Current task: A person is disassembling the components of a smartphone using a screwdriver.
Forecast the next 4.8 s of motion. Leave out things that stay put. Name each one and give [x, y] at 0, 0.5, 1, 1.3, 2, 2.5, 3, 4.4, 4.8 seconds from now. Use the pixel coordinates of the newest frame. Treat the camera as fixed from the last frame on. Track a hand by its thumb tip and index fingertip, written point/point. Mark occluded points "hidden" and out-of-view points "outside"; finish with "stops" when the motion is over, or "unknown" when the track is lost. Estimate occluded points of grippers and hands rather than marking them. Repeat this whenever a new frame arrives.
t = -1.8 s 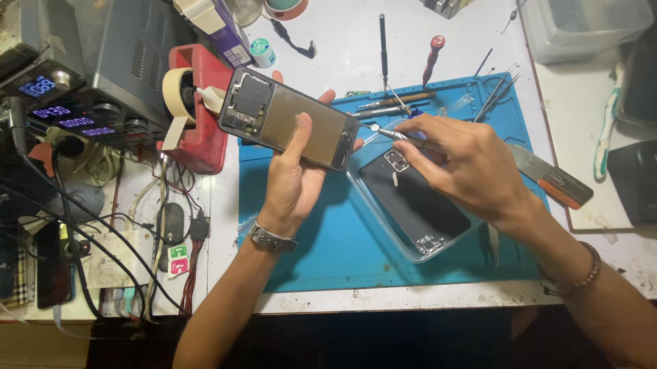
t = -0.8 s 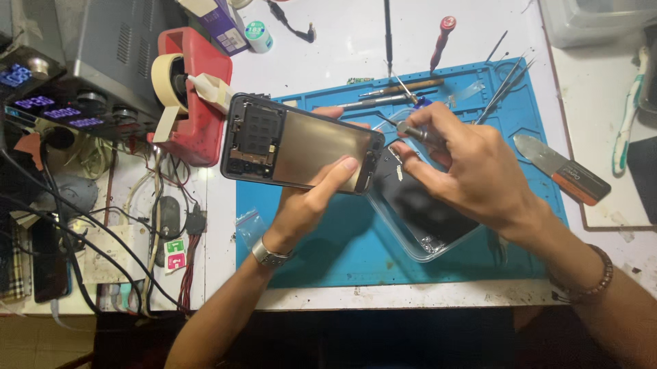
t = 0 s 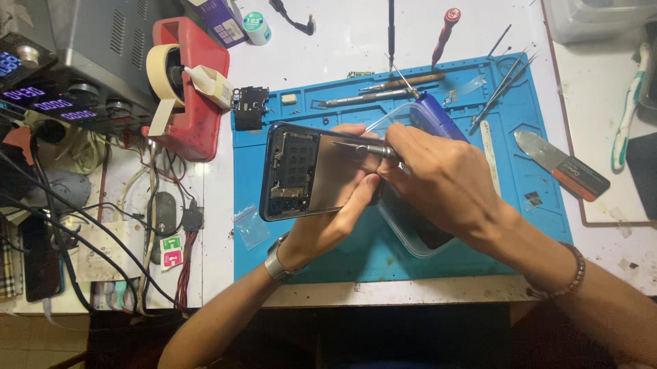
opened smartphone: [323, 171] [317, 151] [313, 148] [298, 134] [291, 130] [302, 149] [315, 171] [310, 174] [282, 141]
silver precision screwdriver: [380, 152] [428, 126] [424, 116] [467, 109] [496, 80] [438, 133] [423, 140] [434, 139] [452, 147]
left hand: [373, 179]/[367, 147] [371, 174]/[365, 136] [357, 172]/[352, 132] [339, 153]/[325, 114] [337, 141]/[331, 110] [347, 143]/[355, 116] [353, 150]/[352, 119] [350, 155]/[344, 124] [329, 139]/[308, 101]
right hand: [390, 155]/[405, 166] [410, 161]/[411, 156] [407, 156]/[408, 164] [467, 136]/[463, 151] [482, 102]/[487, 78] [419, 146]/[418, 133] [426, 128]/[430, 168] [424, 160]/[439, 146] [436, 153]/[444, 144]

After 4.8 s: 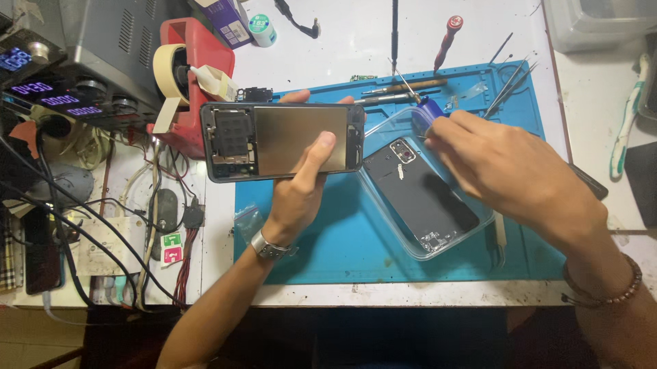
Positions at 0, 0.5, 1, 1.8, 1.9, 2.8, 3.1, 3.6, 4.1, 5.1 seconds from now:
opened smartphone: [283, 140] [284, 137] [287, 145] [300, 160] [310, 169] [314, 167] [311, 168] [285, 150] [276, 137] [292, 153]
silver precision screwdriver: [450, 151] [454, 144] [437, 135] [425, 133] [430, 137] [439, 143] [438, 142] [435, 137] [453, 158] [417, 139]
left hand: [329, 139]/[310, 102] [329, 135]/[308, 101] [336, 139]/[344, 110] [349, 147]/[353, 118] [349, 153]/[351, 122] [352, 152]/[359, 121] [351, 153]/[357, 121] [334, 138]/[340, 106] [323, 131]/[346, 122] [338, 139]/[322, 113]
right hand: [435, 156]/[442, 148] [441, 152]/[443, 144] [419, 146]/[424, 132] [431, 135]/[444, 167] [437, 125]/[437, 170] [425, 166]/[448, 128] [418, 163]/[457, 123] [415, 160]/[426, 124] [433, 165]/[441, 153] [410, 153]/[403, 136]

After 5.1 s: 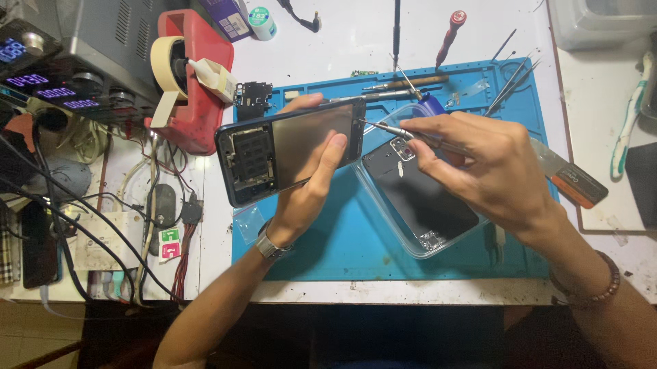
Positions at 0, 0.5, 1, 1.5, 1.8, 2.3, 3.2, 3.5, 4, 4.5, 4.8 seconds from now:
opened smartphone: [292, 151] [295, 156] [294, 157] [318, 178] [315, 171] [313, 174] [284, 160] [275, 151] [277, 143] [291, 155] [294, 161]
silver precision screwdriver: [418, 137] [424, 138] [425, 138] [416, 144] [417, 147] [424, 148] [452, 149] [454, 156] [445, 116] [424, 140] [427, 144]
left hand: [338, 137]/[323, 111] [339, 141]/[321, 113] [339, 141]/[321, 113] [356, 161]/[341, 136] [351, 153]/[353, 139] [349, 155]/[340, 127] [329, 139]/[310, 116] [324, 131]/[300, 108] [323, 152]/[334, 127] [337, 140]/[350, 125] [345, 146]/[319, 114]
right hand: [411, 151]/[403, 134] [412, 153]/[406, 137] [414, 150]/[409, 135] [421, 146]/[434, 177] [417, 153]/[424, 152] [401, 182]/[436, 113] [429, 155]/[424, 137] [433, 167]/[440, 153] [438, 145]/[407, 98] [414, 159]/[406, 129] [414, 157]/[404, 131]

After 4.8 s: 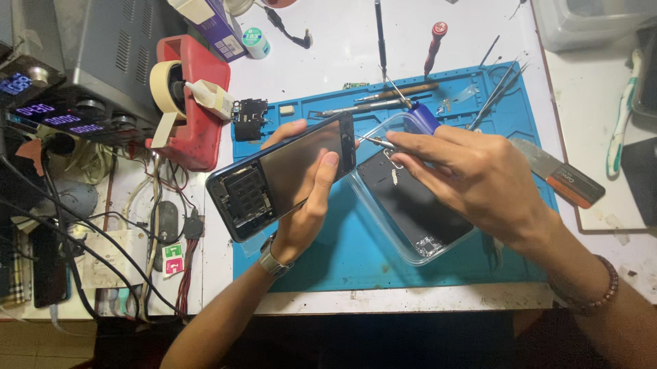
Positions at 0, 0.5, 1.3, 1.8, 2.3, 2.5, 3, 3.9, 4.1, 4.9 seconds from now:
opened smartphone: [282, 175] [284, 178] [305, 195] [301, 195] [309, 196] [308, 193] [310, 195] [282, 182] [270, 168] [263, 159]
silver precision screwdriver: [413, 153] [400, 152] [400, 153] [404, 155] [417, 158] [412, 159] [408, 159] [426, 158] [424, 158] [442, 145]
left hand: [332, 158]/[305, 128] [323, 158]/[309, 135] [340, 175]/[343, 164] [340, 171]/[326, 155] [346, 177]/[343, 165] [345, 170]/[337, 156] [344, 175]/[344, 159] [329, 162]/[302, 137] [313, 150]/[332, 141] [304, 147]/[337, 133]
right hand: [402, 166]/[389, 141] [394, 169]/[385, 141] [407, 154]/[422, 187] [408, 154]/[424, 189] [403, 166]/[434, 186] [416, 182]/[427, 156] [413, 161]/[430, 183] [410, 177]/[420, 165] [407, 174]/[404, 155] [436, 163]/[431, 143]

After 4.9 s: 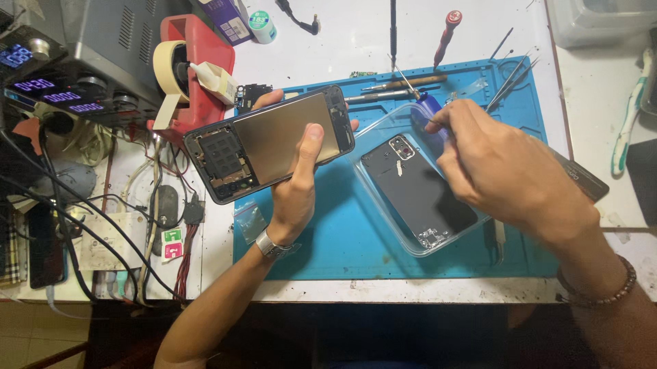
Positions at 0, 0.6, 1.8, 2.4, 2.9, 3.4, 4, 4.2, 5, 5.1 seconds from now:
opened smartphone: [270, 144] [281, 150] [303, 175] [293, 169] [275, 162] [273, 151] [276, 146] [278, 154] [293, 171] [302, 171]
silver precision screwdriver: [452, 136] [418, 146] [414, 150] [416, 155] [450, 145] [450, 120] [406, 164] stops
left hand: [313, 132]/[346, 120] [328, 141]/[335, 127] [343, 151]/[336, 142] [336, 149]/[307, 124] [326, 141]/[341, 130] [323, 141]/[328, 128] [324, 137]/[347, 128] [326, 135]/[293, 107] [335, 150]/[311, 129] [338, 149]/[317, 130]
right hand: [444, 154]/[440, 134] [409, 164]/[401, 145] [418, 155]/[436, 175] [407, 174]/[409, 156] [438, 158]/[438, 146] [452, 143]/[427, 105] [402, 181]/[393, 159] [402, 178]/[392, 158] [403, 170]/[411, 180] [403, 161]/[414, 185]

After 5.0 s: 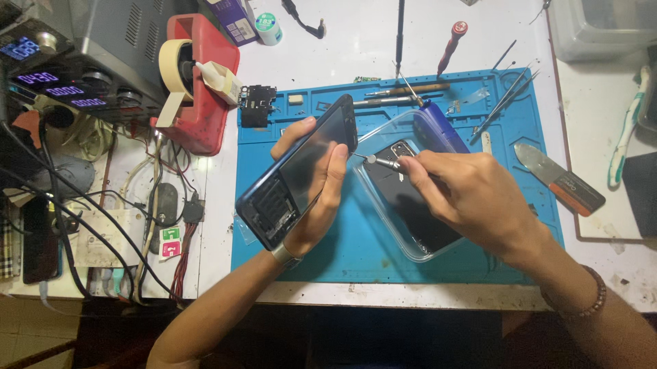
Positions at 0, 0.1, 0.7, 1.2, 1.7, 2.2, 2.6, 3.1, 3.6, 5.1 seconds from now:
opened smartphone: [298, 172] [307, 172] [304, 171] [304, 170] [306, 172] [295, 170] [277, 149] [280, 149] [282, 154] [308, 180]
silver precision screwdriver: [411, 169] [410, 167] [409, 171] [405, 168] [415, 171] [417, 167] [451, 157] [458, 147] [434, 157] [419, 175]
left hand: [340, 152]/[317, 131] [343, 151]/[323, 132] [339, 150]/[320, 131] [341, 152]/[314, 130] [345, 156]/[316, 132] [339, 152]/[306, 127] [327, 143]/[357, 128] [330, 144]/[354, 128] [332, 145]/[356, 130] [345, 163]/[340, 148]
right hand: [406, 174]/[414, 185] [407, 165]/[417, 190] [403, 185]/[422, 171] [399, 182]/[417, 176] [391, 197]/[426, 137] [409, 183]/[419, 172] [446, 173]/[441, 163] [442, 156]/[449, 144] [427, 180]/[419, 156] [404, 189]/[424, 178]

